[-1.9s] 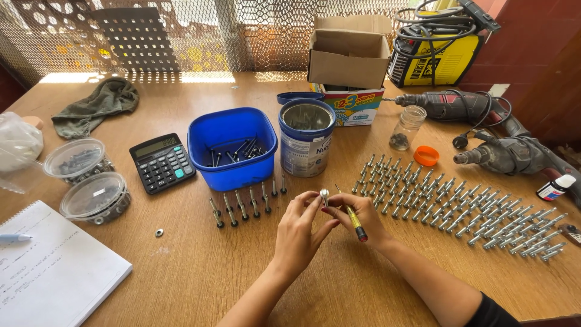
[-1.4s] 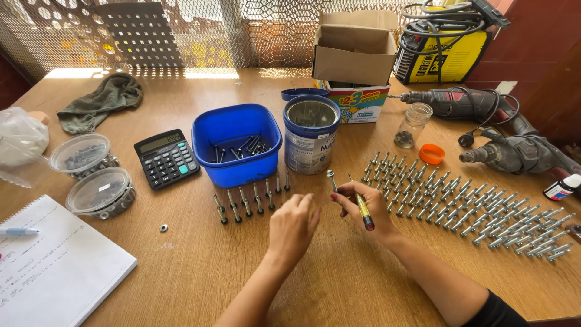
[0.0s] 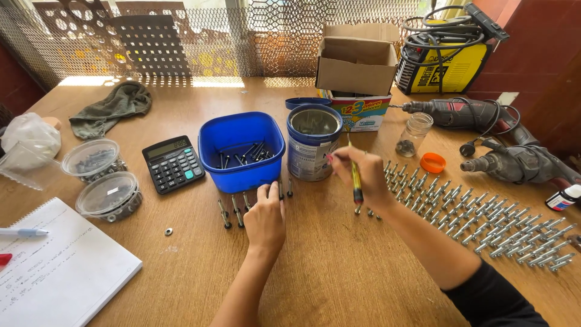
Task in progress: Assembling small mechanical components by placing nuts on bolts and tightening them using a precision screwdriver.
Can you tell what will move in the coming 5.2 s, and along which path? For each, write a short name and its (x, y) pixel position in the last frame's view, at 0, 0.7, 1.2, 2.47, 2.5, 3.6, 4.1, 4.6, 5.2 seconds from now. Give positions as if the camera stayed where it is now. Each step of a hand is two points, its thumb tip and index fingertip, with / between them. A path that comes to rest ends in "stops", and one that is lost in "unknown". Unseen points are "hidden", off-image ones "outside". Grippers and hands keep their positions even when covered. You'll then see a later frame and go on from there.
yellow precision screwdriver: (356, 177) (361, 226) (357, 234) (357, 229) (357, 229) (355, 231) (371, 211) (374, 198) (378, 208)
silver bolt with black washer: hidden (325, 205) (329, 214) (323, 213) (323, 213) (322, 212) (318, 215) (320, 223) (323, 226)
left hand: (280, 204)/(274, 185) (315, 200)/(311, 193) (331, 220)/(332, 214) (328, 212)/(325, 200) (329, 212)/(325, 201) (327, 209)/(326, 204) (322, 203)/(322, 202) (324, 211)/(331, 212) (324, 214)/(333, 217)
right hand: (331, 160)/(328, 163) (328, 215)/(327, 207) (334, 217)/(328, 211) (321, 226)/(314, 221) (321, 226)/(314, 221) (317, 225)/(318, 225) (340, 200)/(338, 197) (339, 206)/(335, 202) (339, 211)/(344, 209)

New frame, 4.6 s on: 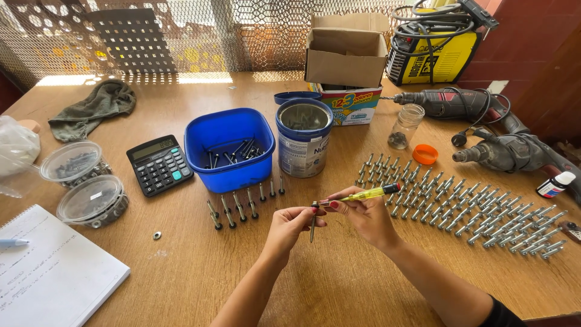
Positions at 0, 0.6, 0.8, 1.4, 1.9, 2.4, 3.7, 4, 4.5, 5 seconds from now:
yellow precision screwdriver: (367, 194) (371, 204) (371, 205) (372, 206) (370, 208) (369, 210) (364, 213) (365, 214) (361, 212) (360, 212)
left hand: (316, 209)/(324, 209) (317, 212)/(325, 214) (318, 212)/(326, 215) (318, 212)/(326, 215) (319, 213)/(325, 214) (319, 215)/(326, 213) (323, 219)/(325, 217) (323, 219)/(324, 216) (319, 221)/(320, 218) (315, 223)/(315, 223)
right hand: (331, 203)/(327, 199) (331, 209)/(336, 207) (331, 210)/(337, 208) (330, 211)/(336, 209) (329, 212)/(334, 210) (327, 212)/(333, 211) (323, 215)/(329, 213) stops

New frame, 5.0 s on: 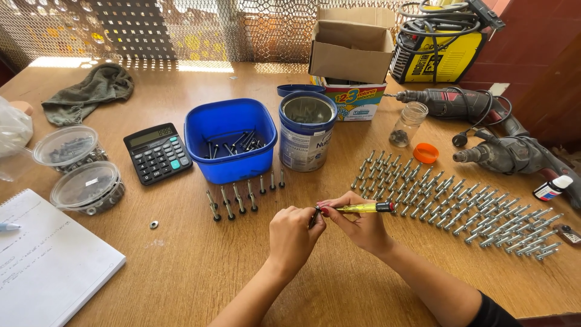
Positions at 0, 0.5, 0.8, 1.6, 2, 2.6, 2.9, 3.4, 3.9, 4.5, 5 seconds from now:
yellow precision screwdriver: (362, 208) (372, 206) (372, 208) (366, 212) (374, 209) (370, 212) (369, 211) (368, 213) (369, 213) (365, 215) (371, 213)
left hand: (316, 217)/(316, 217) (321, 209)/(323, 210) (322, 211)/(323, 211) (319, 215)/(318, 215) (319, 207)/(321, 211) (321, 211)/(320, 211) (322, 211)/(321, 212) (323, 213)/(321, 212) (323, 215)/(321, 215) (318, 217)/(316, 217) (324, 208)/(327, 213)

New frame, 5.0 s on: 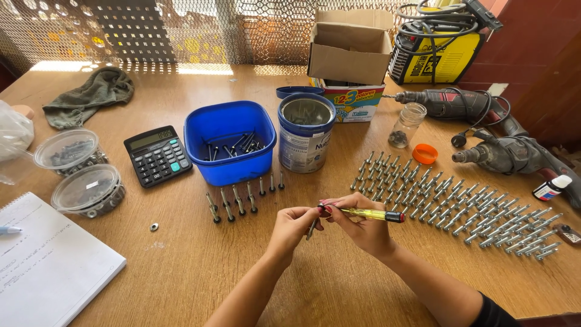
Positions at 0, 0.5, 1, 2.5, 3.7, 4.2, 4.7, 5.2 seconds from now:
silver bolt with black washer: (313, 224) (318, 210) (318, 210) (315, 214) (317, 211) (315, 212) (314, 215) (313, 218)
left hand: (323, 209)/(327, 214) (321, 213)/(322, 213) (324, 213)/(324, 215) (318, 218)/(316, 220) (320, 215)/(319, 215) (317, 216)/(317, 216) (321, 217)/(311, 225) (318, 211)/(324, 215)

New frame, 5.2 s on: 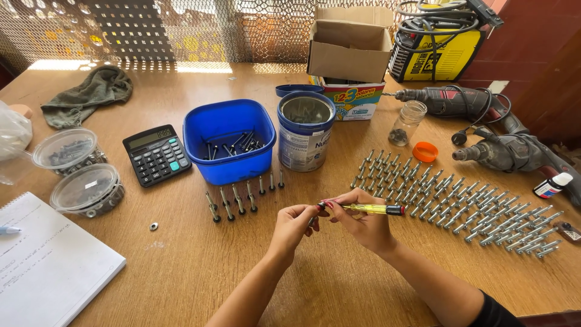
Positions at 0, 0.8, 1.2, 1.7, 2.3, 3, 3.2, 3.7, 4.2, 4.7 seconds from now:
left hand: (320, 209)/(325, 214) (321, 213)/(322, 214) (316, 214)/(315, 219) (320, 215)/(316, 218) (317, 207)/(321, 212) (321, 210)/(322, 211) (320, 212)/(323, 214) (316, 213)/(315, 217) (320, 215)/(314, 220) (320, 208)/(325, 213)

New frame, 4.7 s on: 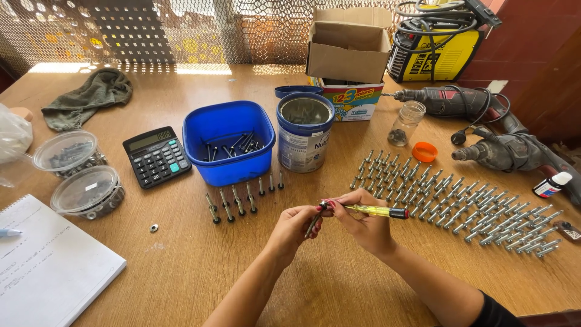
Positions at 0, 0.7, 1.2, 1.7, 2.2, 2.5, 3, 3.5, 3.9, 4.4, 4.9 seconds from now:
yellow precision screwdriver: (374, 210) (373, 213) (369, 213) (365, 214) (366, 214) (367, 213) (362, 214) (366, 210) (373, 200) (369, 195) (375, 208)
silver bolt with black washer: (315, 220) (320, 209) (318, 209) (318, 209) (318, 206) (320, 206) (320, 212) (326, 208) (318, 203) stops
left hand: (320, 209)/(325, 214) (322, 209)/(325, 209) (319, 212)/(321, 212) (320, 212)/(312, 222) (320, 213)/(313, 211) (319, 208)/(312, 218) (325, 214)/(321, 209) (325, 214)/(329, 216) (318, 207)/(324, 208) stops
right hand: (333, 205)/(340, 205) (326, 208)/(335, 209) (325, 209)/(333, 210) (328, 213)/(328, 208) (328, 213)/(328, 209) (330, 210)/(332, 201) (326, 207)/(326, 198) (328, 200)/(326, 195) (341, 196)/(331, 186) (332, 200)/(331, 196) (328, 206)/(335, 205)

